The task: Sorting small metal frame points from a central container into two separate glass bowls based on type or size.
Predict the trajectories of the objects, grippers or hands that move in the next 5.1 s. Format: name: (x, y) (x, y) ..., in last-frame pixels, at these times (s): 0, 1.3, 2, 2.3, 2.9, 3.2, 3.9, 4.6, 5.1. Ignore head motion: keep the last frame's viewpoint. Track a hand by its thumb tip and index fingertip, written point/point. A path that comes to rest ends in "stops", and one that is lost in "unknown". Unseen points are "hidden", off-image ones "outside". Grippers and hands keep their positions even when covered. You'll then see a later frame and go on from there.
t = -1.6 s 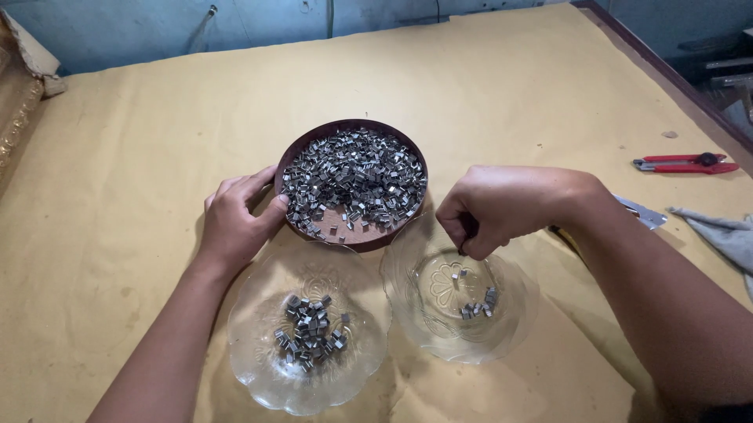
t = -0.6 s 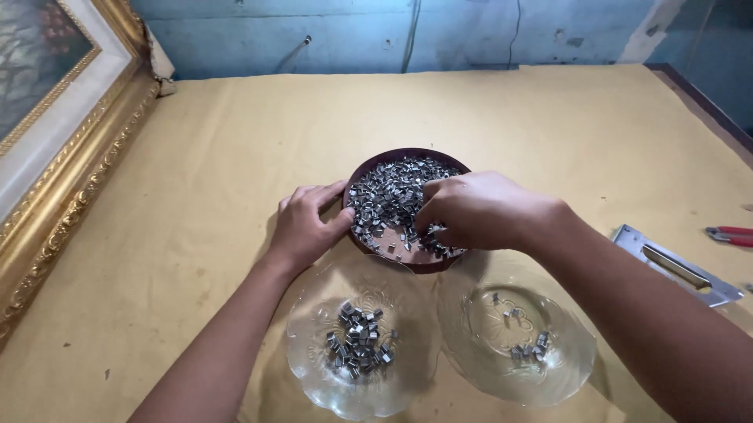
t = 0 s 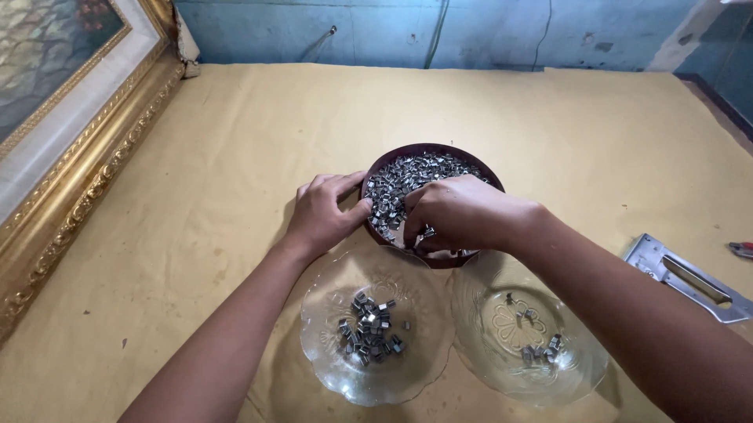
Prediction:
right hand: (424, 246)/(414, 247) (468, 200)/(462, 211) (484, 218)/(452, 211) (497, 203)/(460, 199) (491, 220)/(472, 224) (472, 226)/(463, 225) (459, 218)/(464, 219) (481, 218)/(489, 221) (493, 212)/(490, 213)

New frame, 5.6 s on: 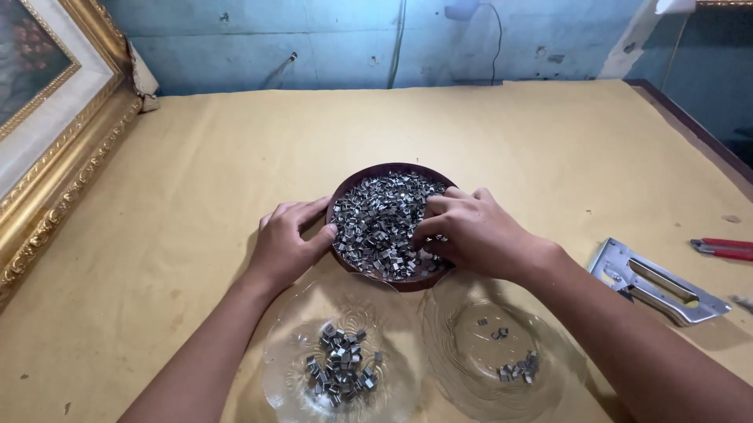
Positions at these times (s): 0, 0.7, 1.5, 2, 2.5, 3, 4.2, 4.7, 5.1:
right hand: (429, 249)/(425, 248) (453, 254)/(456, 254) (443, 246)/(462, 252) (444, 253)/(456, 254) (443, 238)/(447, 244) (442, 238)/(449, 243) (457, 230)/(466, 237) (447, 233)/(457, 245) (440, 242)/(457, 233)

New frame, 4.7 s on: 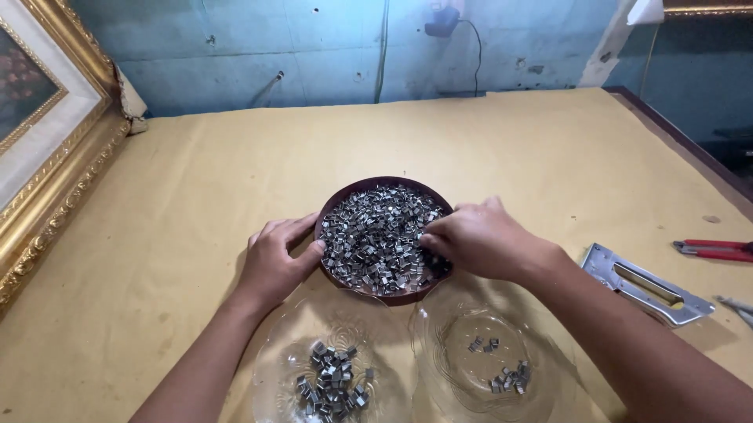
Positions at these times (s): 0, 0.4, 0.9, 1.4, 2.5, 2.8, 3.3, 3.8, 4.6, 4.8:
small metal frame point: hidden hidden hidden (415, 247) (444, 277) (472, 349) stops
right hand: (429, 243)/(441, 255) (423, 253)/(440, 243) (418, 273)/(424, 267) (416, 249)/(422, 245) (444, 274)/(453, 280) (436, 245)/(453, 254) (432, 259)/(443, 263) (437, 250)/(437, 241) (431, 251)/(426, 251) (437, 241)/(429, 234)

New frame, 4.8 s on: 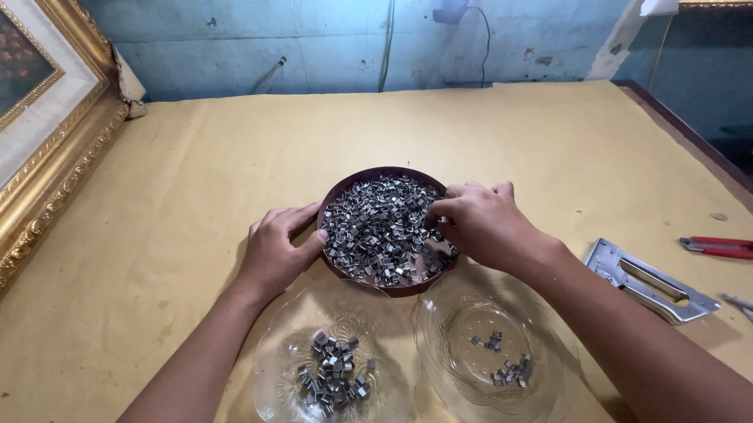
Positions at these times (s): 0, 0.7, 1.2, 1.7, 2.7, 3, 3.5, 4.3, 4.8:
right hand: (440, 231)/(432, 224) (438, 241)/(431, 234) (443, 236)/(437, 229) (449, 228)/(454, 231) (432, 245)/(437, 235) (418, 253)/(433, 267) (423, 224)/(421, 235) (455, 240)/(428, 250) (431, 224)/(425, 221)

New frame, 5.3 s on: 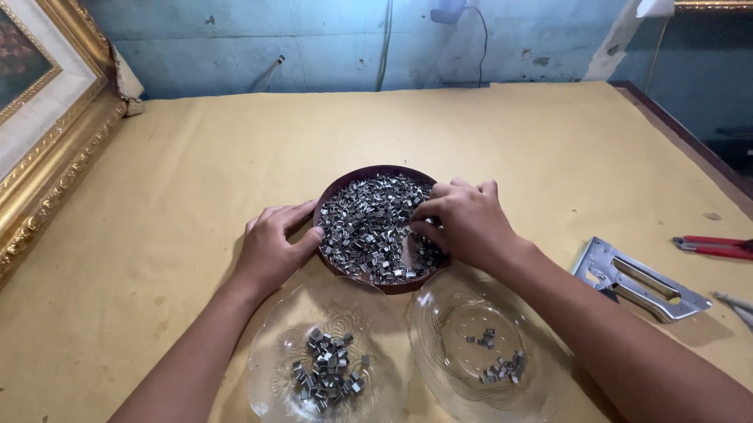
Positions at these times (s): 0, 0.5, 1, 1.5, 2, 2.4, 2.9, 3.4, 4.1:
small metal frame point: (411, 224) (449, 266) hidden hidden hidden hidden hidden hidden hidden
small metal frame point: hidden hidden hidden hidden (410, 250) (465, 260) (469, 333) stops
right hand: (414, 230)/(420, 225) (451, 266)/(454, 272) (448, 224)/(445, 219) (411, 265)/(416, 257) (408, 260)/(421, 252) (470, 276)/(468, 267) (506, 298)/(491, 292) (473, 279)/(464, 271) (424, 209)/(418, 204)

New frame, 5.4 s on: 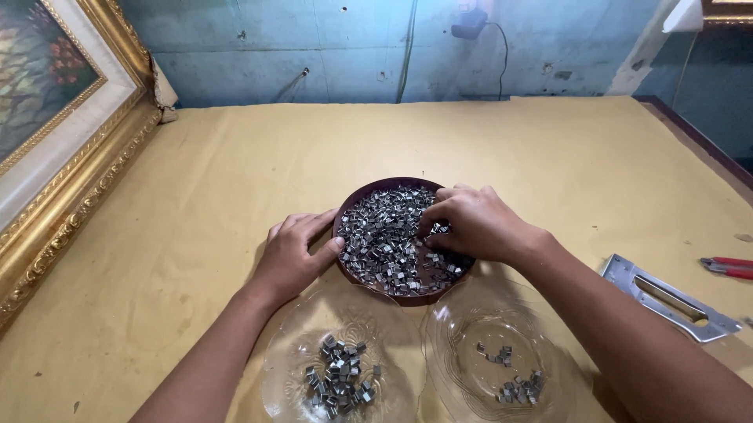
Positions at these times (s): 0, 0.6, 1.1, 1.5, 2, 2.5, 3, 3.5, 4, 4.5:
right hand: (429, 244)/(429, 236) (447, 234)/(452, 236) (456, 214)/(443, 213) (441, 233)/(441, 232) (450, 230)/(442, 228) (432, 242)/(429, 232) (432, 238)/(438, 232) (461, 246)/(460, 247) (473, 247)/(477, 247) (455, 232)/(451, 229)

